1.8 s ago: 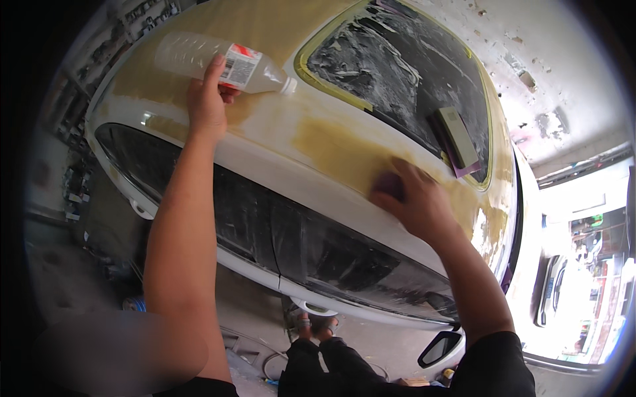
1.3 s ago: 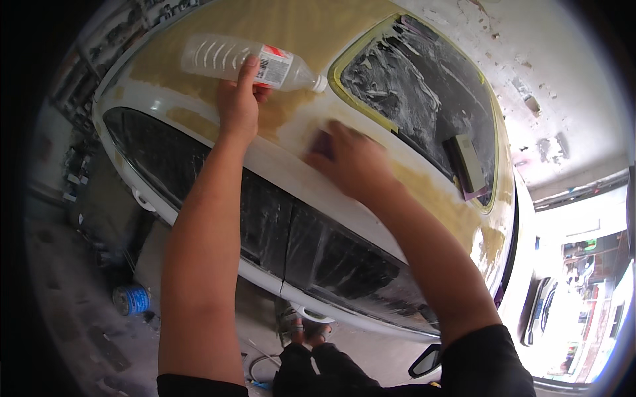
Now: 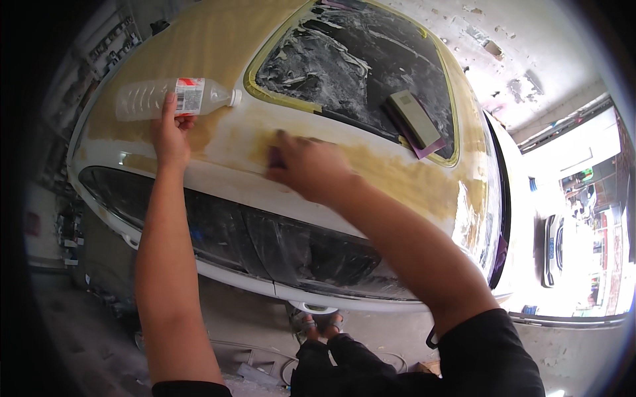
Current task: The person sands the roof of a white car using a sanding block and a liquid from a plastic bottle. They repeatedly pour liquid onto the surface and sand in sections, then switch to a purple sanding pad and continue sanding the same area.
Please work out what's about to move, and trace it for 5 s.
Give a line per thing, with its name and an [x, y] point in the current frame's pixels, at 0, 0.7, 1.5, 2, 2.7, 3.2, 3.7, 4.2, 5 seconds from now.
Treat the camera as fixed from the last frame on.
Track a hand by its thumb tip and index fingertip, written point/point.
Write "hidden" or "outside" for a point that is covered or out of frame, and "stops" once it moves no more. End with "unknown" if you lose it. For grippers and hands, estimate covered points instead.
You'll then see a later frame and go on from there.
clear plastic bottle: [177, 99] [174, 102] [170, 106] [174, 106] [151, 115] [162, 107] stops
purple sanding pad: [276, 157] [229, 149] [279, 149] stops
sanding block with purple sandpaper: [415, 122] [415, 122] [415, 122] [410, 116] [226, 88] [244, 95] stops
left hand: [170, 94]/[181, 96] [166, 99]/[178, 99] [164, 104]/[174, 103] [168, 104]/[178, 103] [145, 114]/[158, 112] [151, 108]/[170, 106] [150, 108]/[168, 105] [153, 106]/[171, 103] [154, 104]/[170, 103]
right hand: [273, 174]/[285, 136] [231, 164]/[241, 137] [360, 119]/[387, 75] [411, 135]/[427, 109] [226, 102]/[241, 79] [394, 139]/[397, 127] [398, 138]/[397, 127] [402, 132]/[411, 121] [405, 141]/[404, 129]

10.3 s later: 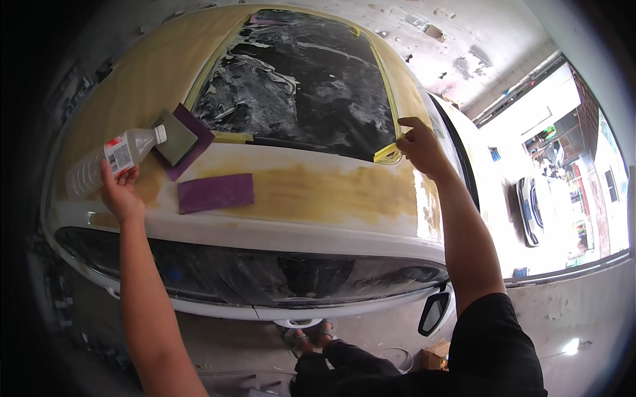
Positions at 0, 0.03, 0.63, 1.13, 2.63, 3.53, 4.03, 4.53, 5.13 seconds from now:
clear plastic bottle: [114, 159] [114, 159] [112, 159] [111, 160] [303, 76] [321, 70] stops
yellow masking tape strip: [388, 152] [390, 152] [424, 141] [428, 89] [362, 108] stops
left hand: [103, 162]/[118, 157] [103, 162]/[118, 157] [102, 162]/[116, 158] [101, 164]/[114, 158] [281, 82]/[308, 79] [305, 64]/[322, 76] stops
right hand: [397, 143]/[397, 124] [402, 142]/[402, 124] [454, 125]/[456, 112] [467, 56]/[470, 49] [388, 159]/[385, 143] [390, 163]/[387, 148] stops

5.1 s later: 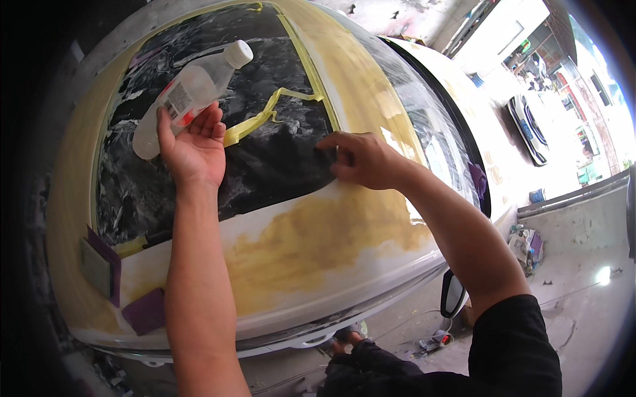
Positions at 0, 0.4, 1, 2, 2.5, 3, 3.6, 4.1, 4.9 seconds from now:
clear plastic bottle: [188, 97] [188, 98] [188, 97] [188, 98] [216, 97] [413, 130] [428, 135] stops
left hand: [157, 110]/[198, 100] [159, 109]/[199, 100] [160, 108]/[199, 101] [158, 109]/[200, 100] [228, 102]/[230, 86] [305, 167]/[315, 143] [326, 161]/[324, 157] stops
right hand: [341, 168]/[325, 149] [340, 167]/[325, 148] [338, 167]/[327, 148] [339, 167]/[332, 144] [378, 126]/[378, 107] [422, 132]/[432, 84] [424, 140]/[450, 91] [425, 142]/[447, 92] [415, 144]/[457, 94]

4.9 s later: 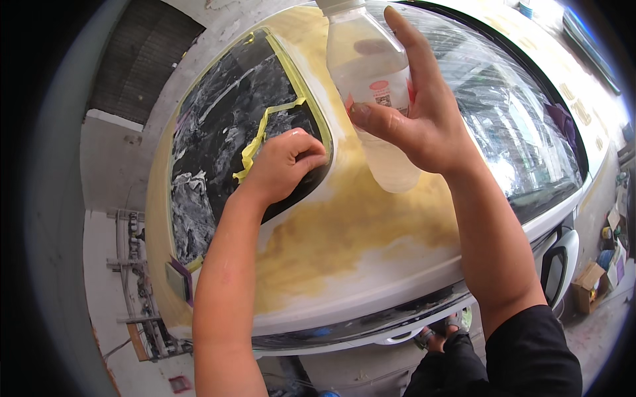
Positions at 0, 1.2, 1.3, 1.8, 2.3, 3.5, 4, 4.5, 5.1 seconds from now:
clear plastic bottle: [376, 95] [369, 95] [369, 94] [370, 93] [370, 94] [367, 95] [366, 95] [358, 95] [358, 93]
left hand: [320, 160]/[318, 156] [323, 158]/[320, 154] [323, 158]/[319, 153] [326, 151]/[322, 145] [327, 152]/[318, 142] [325, 145]/[310, 130] [322, 136]/[310, 135] [318, 157]/[320, 155] [318, 147]/[314, 146]
right hand: [358, 112]/[392, 14] [355, 110]/[387, 18] [354, 112]/[388, 15] [354, 111]/[386, 18] [360, 103]/[394, 20] [347, 116]/[379, 24] [349, 118]/[374, 29] [346, 123]/[370, 21] [348, 123]/[373, 23]

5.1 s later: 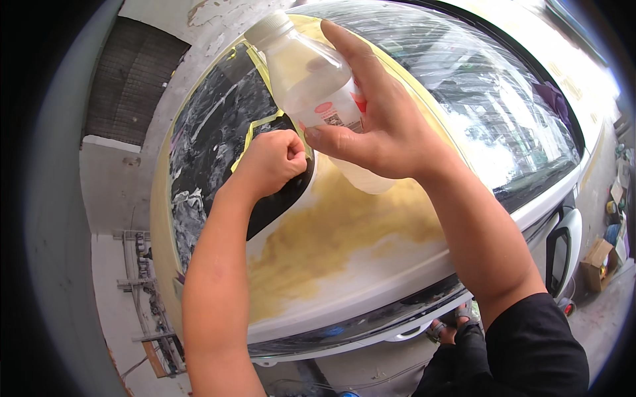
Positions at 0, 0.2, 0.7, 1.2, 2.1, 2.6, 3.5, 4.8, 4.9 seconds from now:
clear plastic bottle: [321, 103] [320, 104] [321, 102] [323, 102] [335, 96] [332, 98] stops
left hand: [301, 155]/[297, 155] [296, 147]/[293, 150] [301, 156]/[295, 147] [308, 153]/[306, 152] [310, 151]/[306, 151] [309, 151]/[306, 149] [310, 143]/[304, 140] [309, 145]/[302, 148] [309, 145]/[302, 148]

